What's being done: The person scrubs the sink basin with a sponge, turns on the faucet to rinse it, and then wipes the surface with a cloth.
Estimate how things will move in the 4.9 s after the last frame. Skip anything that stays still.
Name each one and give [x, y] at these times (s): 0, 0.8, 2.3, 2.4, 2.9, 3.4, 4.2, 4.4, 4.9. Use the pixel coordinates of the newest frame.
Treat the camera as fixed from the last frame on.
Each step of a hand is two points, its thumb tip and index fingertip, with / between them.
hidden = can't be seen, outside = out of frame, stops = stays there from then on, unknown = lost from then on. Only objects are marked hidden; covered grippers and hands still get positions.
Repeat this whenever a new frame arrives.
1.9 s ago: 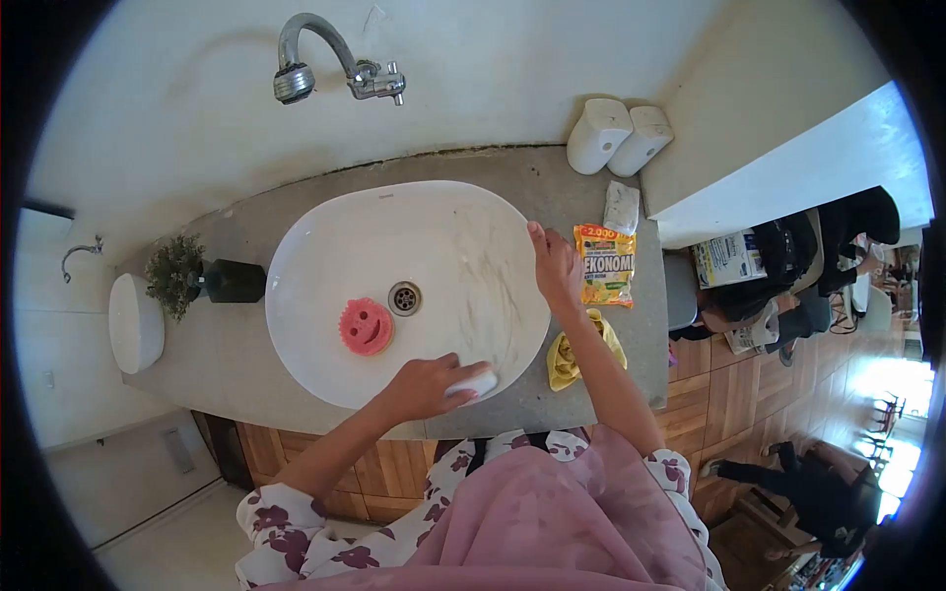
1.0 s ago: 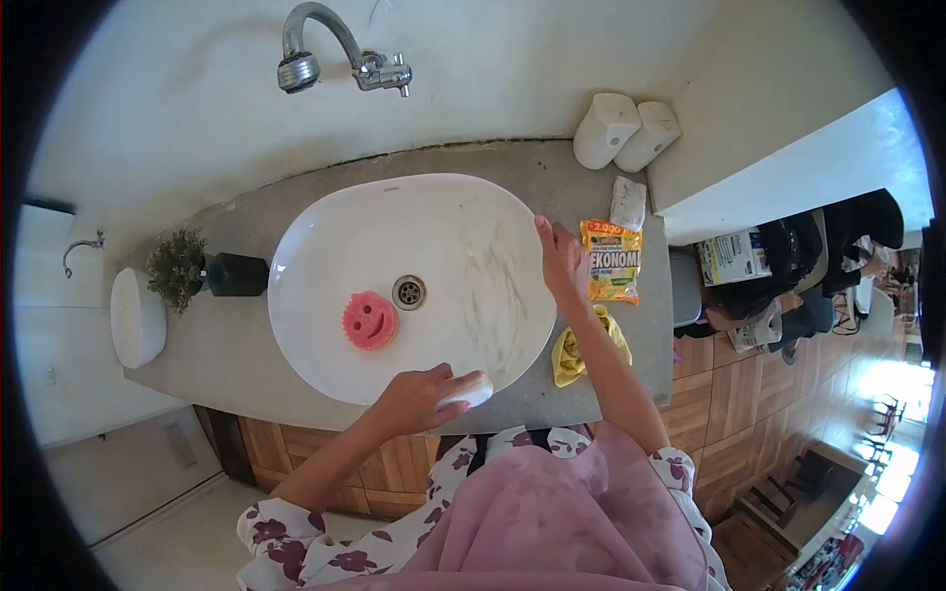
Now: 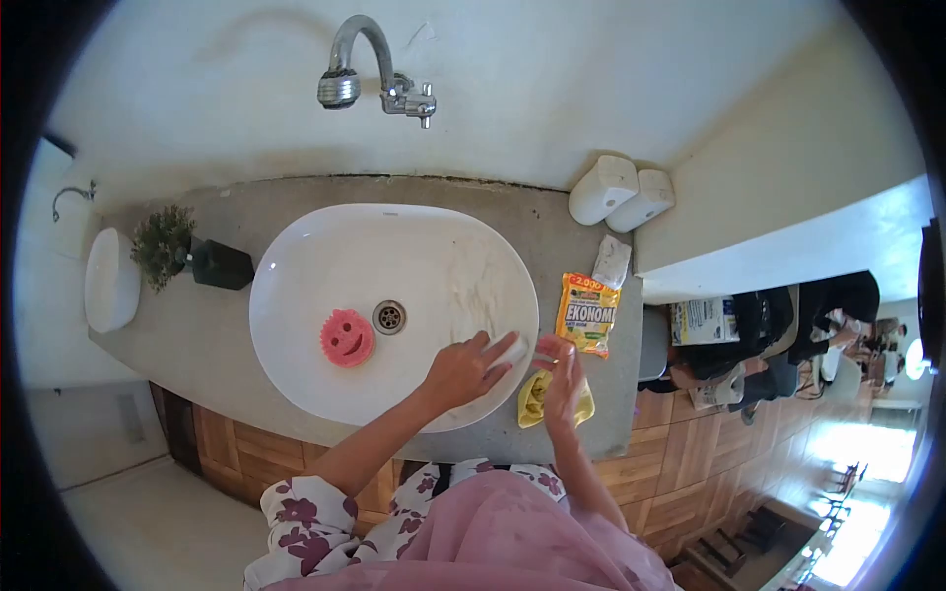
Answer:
white sponge: [510, 352] [505, 354] [508, 321] [497, 363] [482, 379] [477, 389] [492, 352] [473, 403] [477, 397]
left hand: [506, 371]/[515, 337] [507, 368]/[510, 330] [510, 337]/[504, 304] [500, 379]/[497, 346] [483, 394]/[478, 362] [479, 405]/[476, 375] [493, 367]/[490, 340] [473, 414]/[474, 385] [477, 410]/[478, 379]
right hand: [573, 344]/[547, 338] [561, 338]/[537, 339] [547, 359]/[534, 349] [548, 358]/[537, 347] [533, 281]/[534, 268] [522, 277]/[526, 260] stops

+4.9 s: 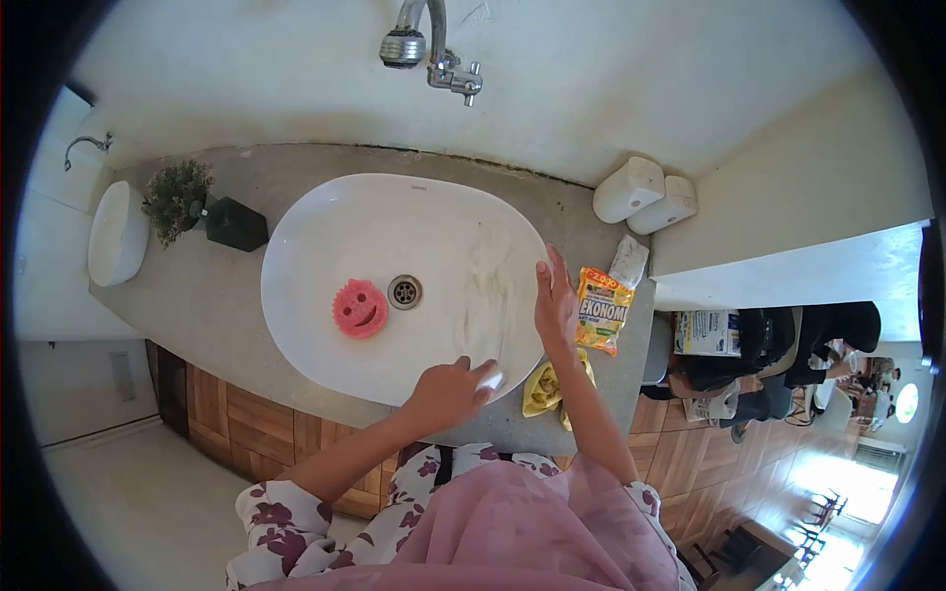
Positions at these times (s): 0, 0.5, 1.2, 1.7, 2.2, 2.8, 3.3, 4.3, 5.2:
white sponge: [489, 380] [494, 376] [514, 275] [520, 264] [520, 265] [515, 315] [508, 332] [485, 373] [480, 328]
left hand: [489, 393]/[492, 362] [497, 387]/[500, 355] [518, 296]/[513, 262] [526, 280]/[514, 246] [523, 280]/[512, 247] [518, 326]/[513, 293] [509, 346]/[508, 315] [487, 381]/[487, 350] [481, 346]/[478, 330]
right hand: [543, 265]/[552, 247] [546, 264]/[552, 250] [562, 264]/[558, 257] [560, 265]/[553, 260] [556, 266]/[552, 262] [558, 264]/[552, 267] [558, 263]/[552, 267] [559, 265]/[554, 270] [559, 263]/[555, 277]

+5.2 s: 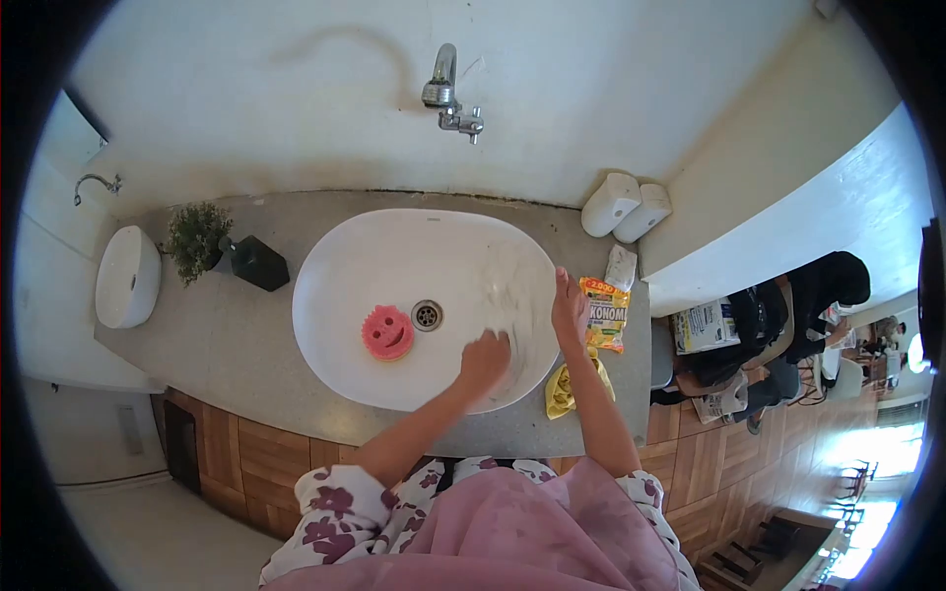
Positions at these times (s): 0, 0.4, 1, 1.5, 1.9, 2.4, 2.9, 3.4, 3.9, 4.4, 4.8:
white sponge: [500, 337] [487, 325] [480, 344] [490, 309] [520, 331] [540, 289] [550, 322] [552, 322] [550, 292] [532, 262] [541, 302]
left hand: [503, 353]/[498, 339] [489, 346]/[487, 330] [488, 366]/[482, 347] [471, 307]/[476, 286] [424, 300]/[419, 278] [388, 292]/[392, 270] stops
right hand: [562, 268]/[559, 284] [558, 271]/[559, 286] [553, 274]/[557, 286] [487, 331]/[500, 304] [526, 351]/[529, 328] [537, 313]/[534, 290] [549, 347]/[546, 321] [551, 345]/[549, 320] [550, 320]/[545, 295] [537, 291]/[532, 266] [542, 326]/[539, 303]

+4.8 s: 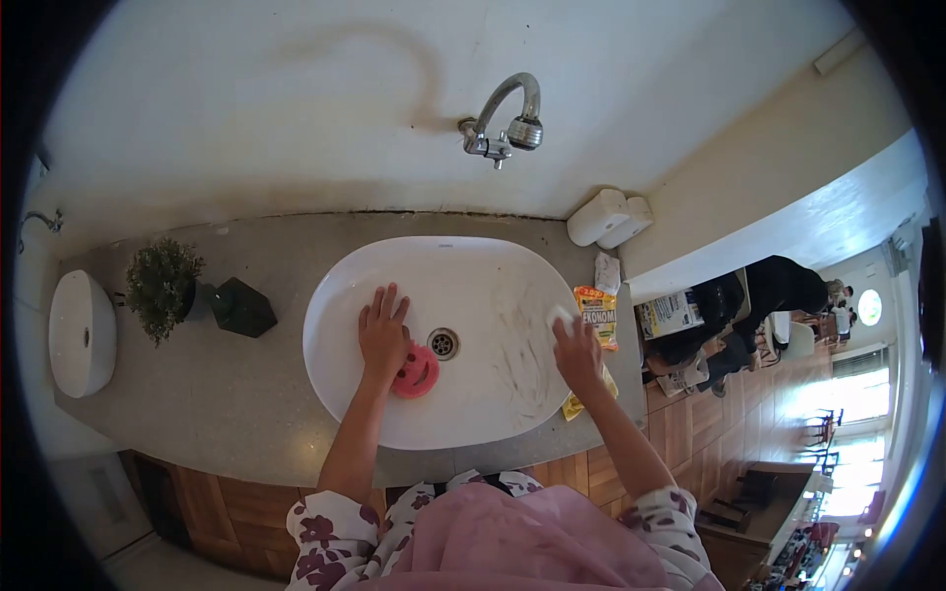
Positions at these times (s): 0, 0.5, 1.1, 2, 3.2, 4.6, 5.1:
white sponge: [560, 319] [543, 316] [552, 358] [558, 385] [499, 378] [565, 309] [569, 324]
right hand: [563, 341]/[559, 321] [542, 335]/[543, 318] [550, 373]/[549, 352] [553, 398]/[551, 379] [495, 391]/[499, 375] [568, 332]/[562, 314] [572, 350]/[568, 325]

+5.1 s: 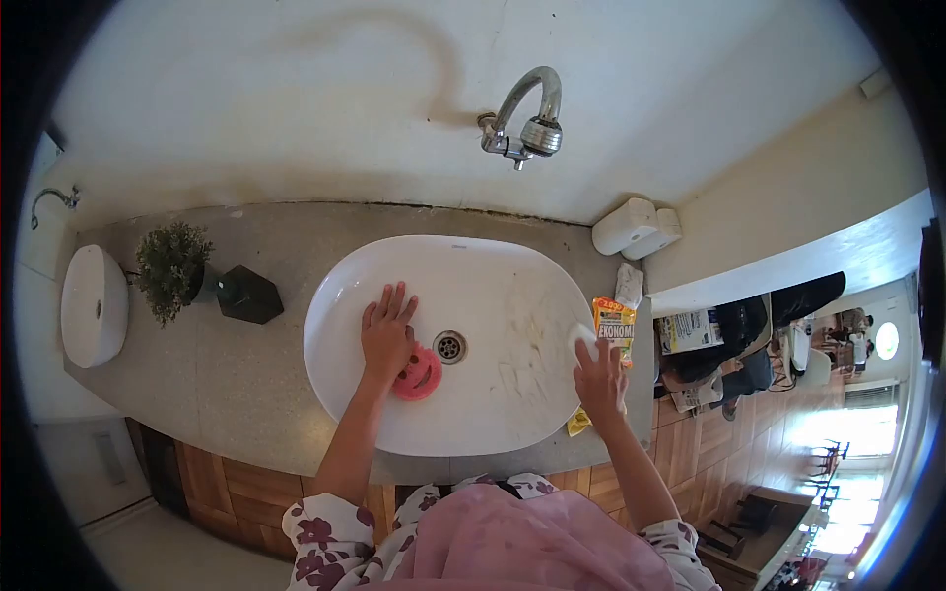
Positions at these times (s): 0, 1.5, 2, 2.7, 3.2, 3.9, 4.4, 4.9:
white sponge: [582, 340] [558, 347] [542, 341] [579, 382] [575, 384] [565, 363] [574, 358] [570, 373]
right hand: [582, 367]/[581, 342] [553, 364]/[550, 344] [543, 368]/[540, 348] [585, 396]/[575, 378] [575, 398]/[569, 379] [564, 379]/[559, 355] [570, 375]/[566, 352] [568, 391]/[566, 370]

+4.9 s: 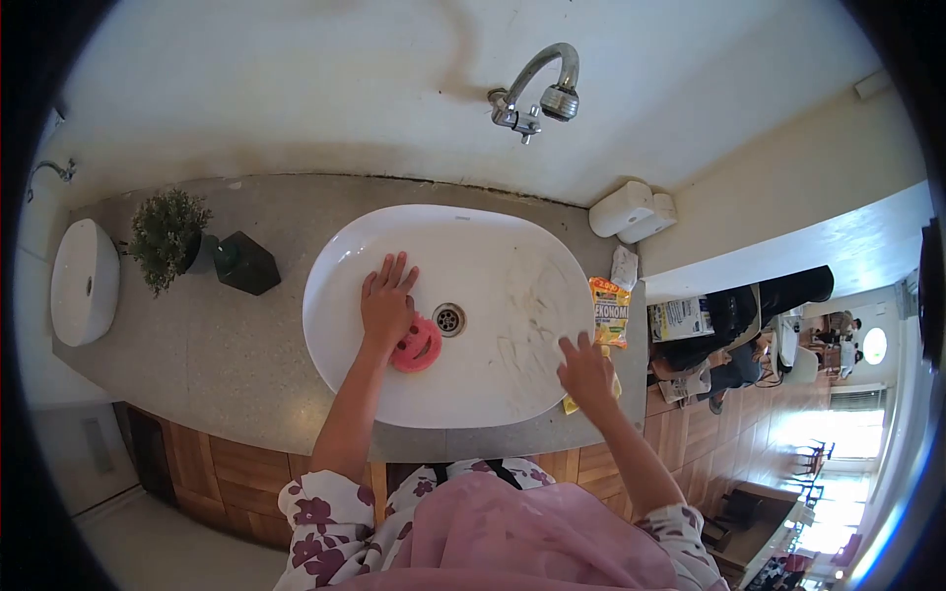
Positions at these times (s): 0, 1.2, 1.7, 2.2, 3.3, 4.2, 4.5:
white sponge: [569, 347] [546, 347] [546, 346] [544, 355] [528, 402] [546, 352] [560, 351]
right hand: [566, 365]/[565, 344] [540, 363]/[543, 343] [542, 360]/[544, 341] [546, 361]/[547, 344] [531, 407]/[527, 390] [544, 372]/[544, 348] [554, 362]/[553, 340]

